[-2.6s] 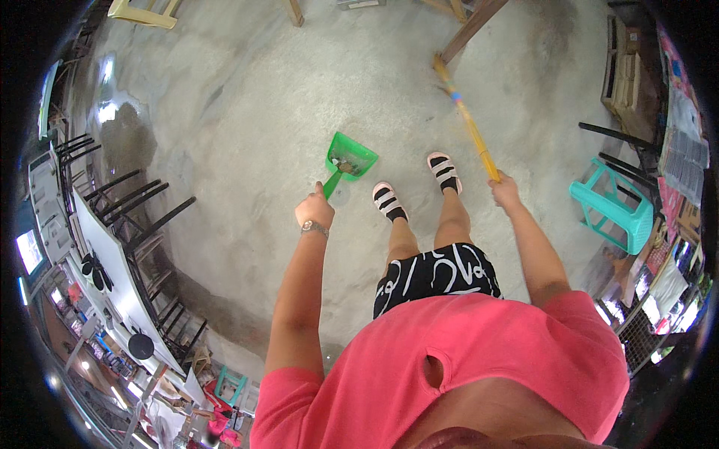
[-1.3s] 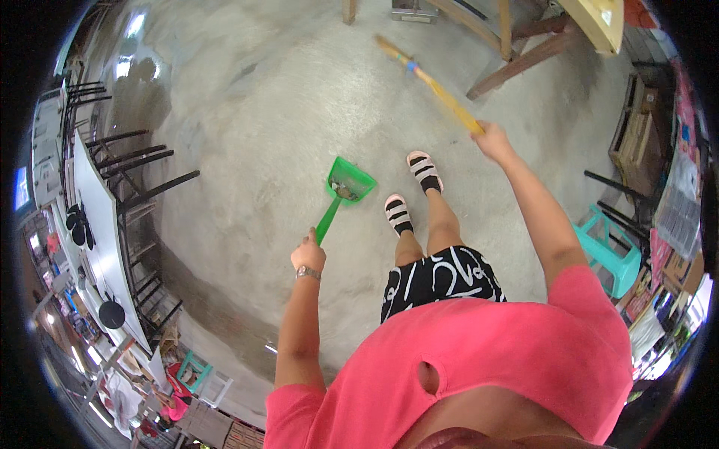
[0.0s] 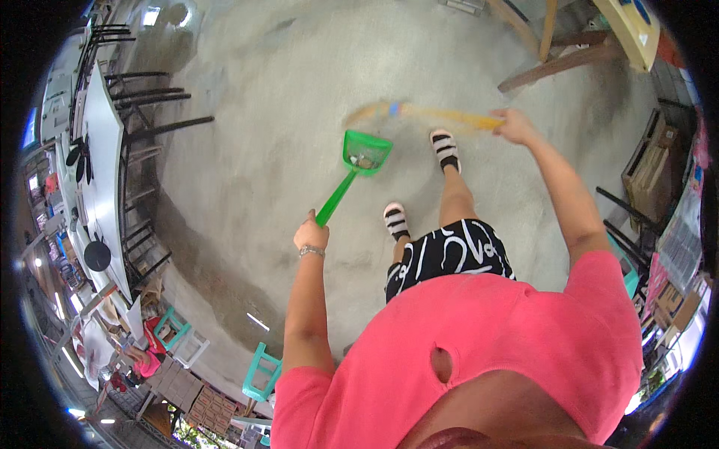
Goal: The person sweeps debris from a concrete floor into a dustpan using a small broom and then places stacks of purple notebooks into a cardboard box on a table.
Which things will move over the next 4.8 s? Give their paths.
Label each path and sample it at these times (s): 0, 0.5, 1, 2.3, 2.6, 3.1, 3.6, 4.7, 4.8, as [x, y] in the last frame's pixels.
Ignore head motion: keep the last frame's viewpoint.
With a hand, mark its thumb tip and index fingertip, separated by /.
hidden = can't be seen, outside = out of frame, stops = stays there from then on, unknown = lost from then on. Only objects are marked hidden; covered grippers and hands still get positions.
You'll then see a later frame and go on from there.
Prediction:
green long-handled dustpan: [363, 158] [331, 238] [326, 256] [347, 287] [359, 292] [366, 346] [362, 366] [354, 363] [356, 360]
small yellow-handled broom: [407, 111] [367, 129] [324, 200] [427, 152] [509, 164] [420, 246] [292, 335] [318, 375] [307, 372]
left hand: [321, 227]/[312, 209] [309, 302]/[297, 289] [315, 310]/[304, 303] [381, 314]/[384, 312] [383, 326]/[384, 323] [396, 358]/[398, 357] [393, 369]/[393, 366] [371, 368]/[374, 365] [376, 366]/[380, 363]
right hand: [496, 129]/[491, 114] [394, 171]/[400, 166] [388, 213]/[388, 201] [528, 188]/[528, 187] [538, 196]/[543, 200] [468, 248]/[474, 240] [319, 326]/[318, 320] [292, 366]/[294, 365] [292, 362]/[291, 359]

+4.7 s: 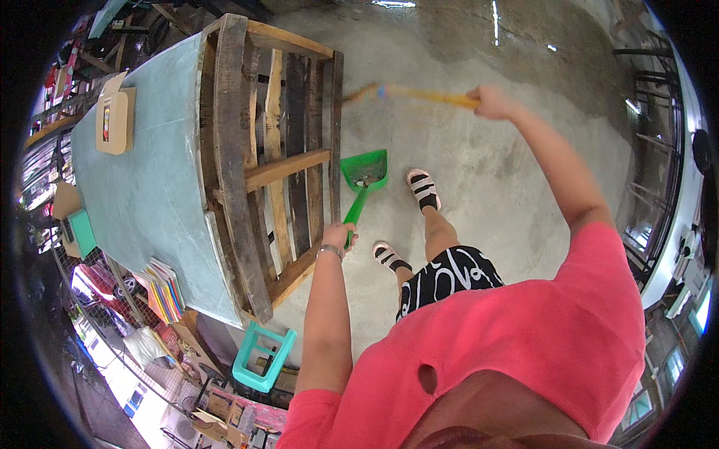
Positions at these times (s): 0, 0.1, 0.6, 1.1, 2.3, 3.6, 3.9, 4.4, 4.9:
green long-handled dustpan: [364, 176] [366, 177] [369, 218] [365, 272] [364, 307] [373, 269] [387, 244] [384, 228] [377, 277]
small yellow-handled broom: [398, 92] [412, 58] [368, 166] [358, 215] [385, 307] [501, 150] [429, 206] [435, 119] [390, 246]
left hand: [355, 228]/[352, 227] [357, 242]/[352, 240] [369, 296]/[371, 291] [373, 327]/[371, 322] [372, 340]/[365, 333] [368, 325]/[359, 315] [375, 289]/[367, 281] [402, 263]/[394, 263] [407, 302]/[409, 301]
right hand: [476, 109]/[467, 99] [470, 94]/[467, 86] [413, 193]/[417, 193] [435, 196]/[422, 188] [440, 288]/[439, 278] [507, 168]/[505, 172] [490, 207]/[492, 204] [482, 145]/[488, 149] [480, 211]/[479, 199]

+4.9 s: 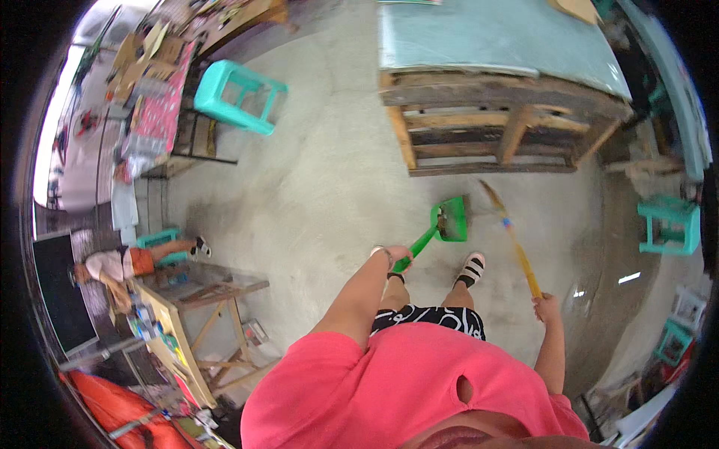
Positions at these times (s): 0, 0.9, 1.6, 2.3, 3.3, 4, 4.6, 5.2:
green long-handled dustpan: [446, 222] [215, 217] [134, 216] [179, 207] [181, 199] stops
small yellow-handled broom: [511, 232] [315, 145] [244, 194] [229, 218] stops
clear plastic trash bag: [139, 165] [139, 165] [139, 165] [139, 165] [138, 156] [124, 163] [148, 186] [192, 171]
left hand: [409, 259]/[408, 261] [218, 262]/[223, 259] [140, 250]/[144, 246] [167, 222]/[171, 219] [139, 154]/[141, 155] [126, 160]/[130, 161] [157, 193]/[160, 194] [195, 182]/[197, 182]
right hand: [531, 301]/[534, 297] [311, 148]/[317, 140] [224, 190]/[229, 188] [201, 223]/[207, 220] [144, 155]/[148, 148] [125, 150]/[127, 147] [163, 178]/[164, 177] [216, 163]/[218, 161]

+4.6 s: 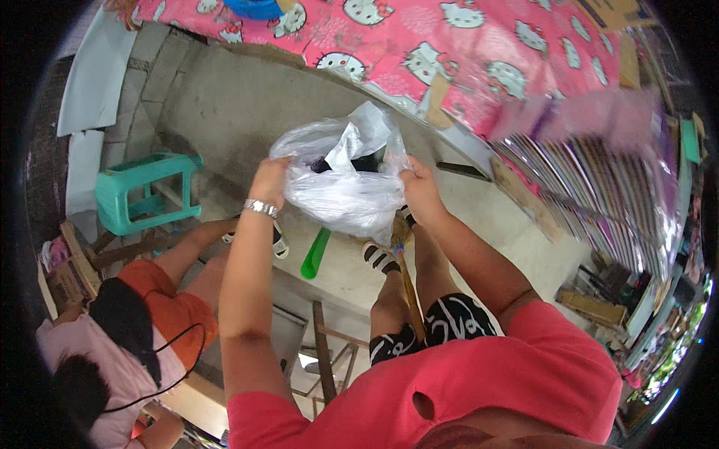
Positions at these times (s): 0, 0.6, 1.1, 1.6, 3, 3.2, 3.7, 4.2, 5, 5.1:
green long-handled dustpan: [317, 249] [317, 249] [317, 249] [317, 249] [317, 249] [317, 249] [324, 187] [333, 178] [374, 129] [367, 129]
clear plastic trash bag: [342, 174] [374, 128] [377, 133] [373, 126] [367, 134] [373, 122] [352, 146] stops
left hand: [286, 158]/[287, 158] [334, 132]/[330, 130] [356, 123]/[355, 115] [341, 130]/[343, 106] [374, 180]/[366, 163] [375, 167]/[368, 155] [327, 161]/[324, 151] [297, 283]/[296, 279] [372, 316]/[373, 310] [390, 320]/[392, 313]
right hand: [398, 173]/[389, 158] [411, 141]/[410, 133] [390, 127]/[390, 120] [381, 123]/[381, 124] [388, 137]/[387, 126] [381, 115]/[382, 109] [315, 245]/[316, 249] [454, 283]/[446, 244] [442, 235]/[448, 200] [442, 234]/[447, 200]

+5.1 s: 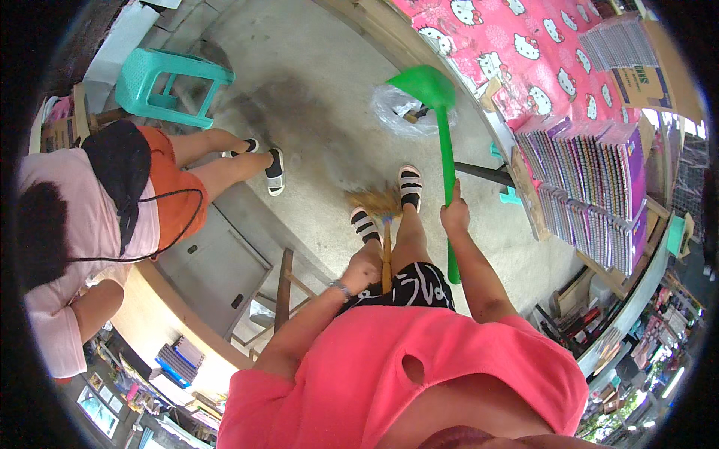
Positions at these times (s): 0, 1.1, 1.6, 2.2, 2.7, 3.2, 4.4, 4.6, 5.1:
green long-handled dustpan: [429, 93] [294, 45] [246, 24] [240, 13] hidden hidden hidden hidden [241, 41]
small yellow-handled broom: [386, 230] [304, 160] [253, 96] [233, 100] [255, 91] [298, 163] [256, 277] hidden hidden
left hand: [372, 272]/[375, 267] [266, 182]/[273, 181] [211, 117]/[216, 114] [189, 75]/[195, 77] [212, 71]/[218, 72] [244, 241]/[244, 226] [319, 236]/[316, 234] [325, 214]/[324, 210] [346, 169]/[349, 167]
right hand: [446, 207]/[460, 179] [322, 45]/[327, 52] outside/[231, 2] outside [184, 51]/[185, 56] [283, 158]/[286, 186] [165, 288]/[170, 288] [176, 289]/[180, 284] [118, 277]/[110, 274]

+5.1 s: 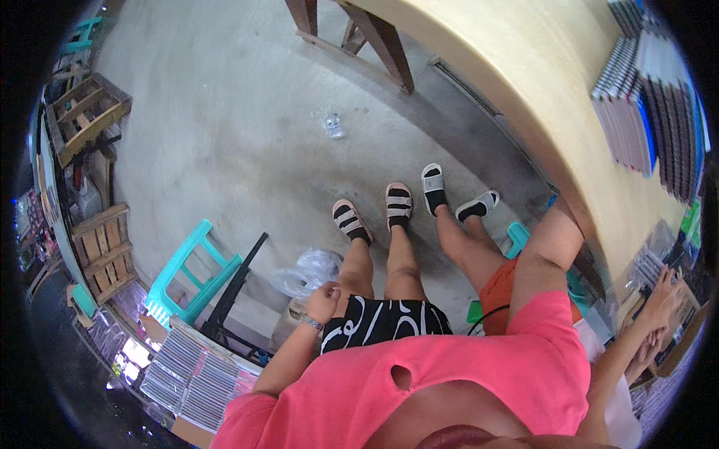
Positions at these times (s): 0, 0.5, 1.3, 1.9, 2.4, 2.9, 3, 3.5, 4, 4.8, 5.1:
clear plastic trash bag: [308, 273] [308, 273] [311, 280] [318, 284] [307, 281] [315, 297] [300, 295] [244, 354] [244, 354] hidden hidden
crumpled clear plastic scrap: [333, 126] [333, 126] [278, 257] hidden hidden hidden hidden hidden hidden hidden hidden
left hand: [337, 293]/[336, 287] [349, 287]/[327, 273] [325, 293]/[323, 293] [335, 317]/[330, 323] [319, 275]/[313, 274] [345, 309]/[343, 307] [329, 298]/[328, 295] [238, 349]/[233, 335] [140, 315]/[142, 301] [151, 305]/[155, 297] [177, 299]/[185, 288]
right hand: [653, 257]/[659, 266] [367, 140]/[362, 134] [295, 264]/[285, 255] [318, 264]/[316, 258] [355, 220]/[353, 212] [359, 217]/[358, 207] [343, 218]/[341, 205] [420, 141]/[424, 136] [175, 103]/[182, 97] [101, 146]/[105, 140] [77, 210]/[79, 205]

